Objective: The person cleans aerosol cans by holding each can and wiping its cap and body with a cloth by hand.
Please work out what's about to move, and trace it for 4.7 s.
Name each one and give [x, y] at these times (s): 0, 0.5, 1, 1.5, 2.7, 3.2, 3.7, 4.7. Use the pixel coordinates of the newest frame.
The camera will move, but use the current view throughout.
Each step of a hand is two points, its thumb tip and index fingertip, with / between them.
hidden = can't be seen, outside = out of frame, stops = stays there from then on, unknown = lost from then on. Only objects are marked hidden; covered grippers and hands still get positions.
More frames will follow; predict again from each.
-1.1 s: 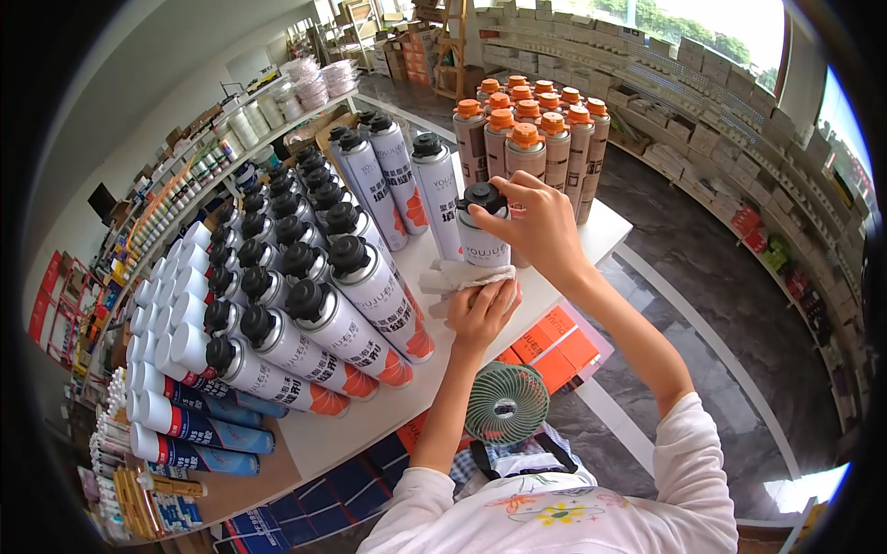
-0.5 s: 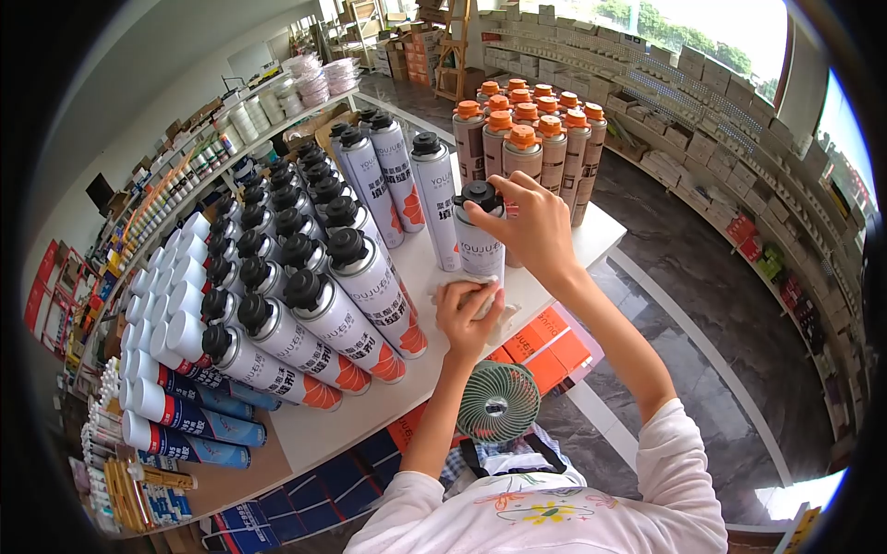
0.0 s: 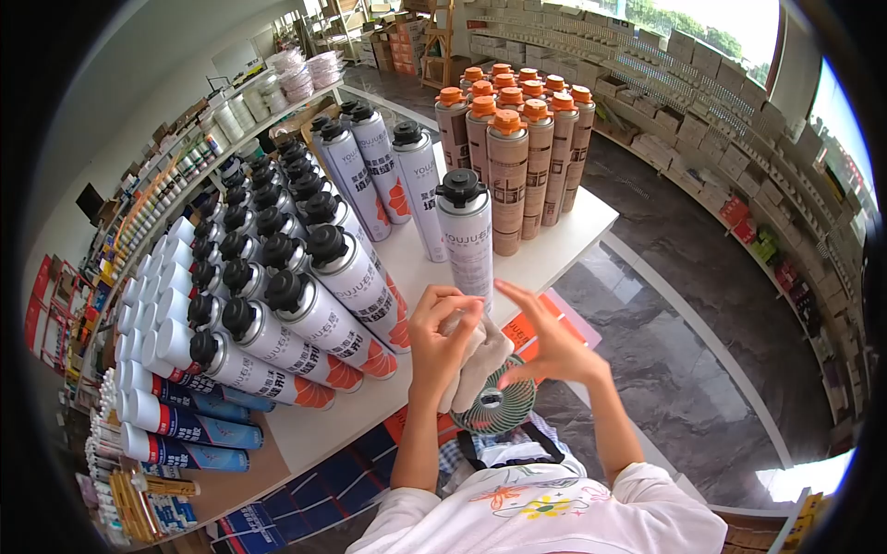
white aerosol can with black cap: [470, 248] [470, 248] [470, 248] [474, 252] [484, 235] [480, 234] [482, 245] [477, 245]
off-white cleaning cloth: [474, 359] [498, 347] [461, 351] [464, 352] [488, 272] [486, 270] [491, 287] [482, 287]
left hand: [479, 306]/[478, 301] [508, 350]/[480, 295] [461, 337]/[412, 313] [451, 344]/[416, 327] [508, 290]/[513, 271] [497, 288]/[493, 264] [496, 302]/[493, 284] [495, 305]/[491, 287]
right hand: [496, 389]/[497, 283] [500, 354]/[507, 320] [549, 274]/[531, 249] [461, 193]/[435, 180] [477, 196]/[455, 168] [481, 201]/[455, 169] [467, 212]/[478, 176] [473, 214]/[445, 176]

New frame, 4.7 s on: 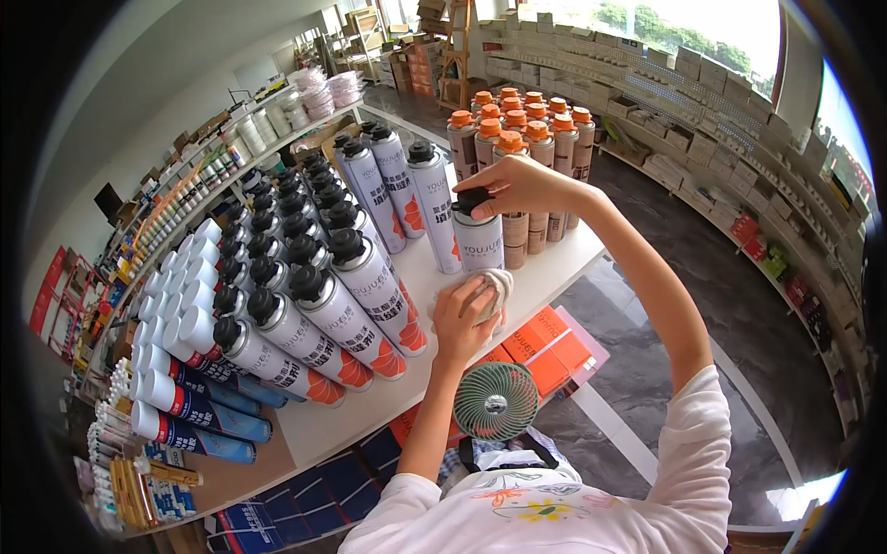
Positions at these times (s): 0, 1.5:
left hand: [498, 309]/[493, 290] [511, 307]/[514, 288]
right hand: [476, 222]/[452, 189] [452, 205]/[477, 194]

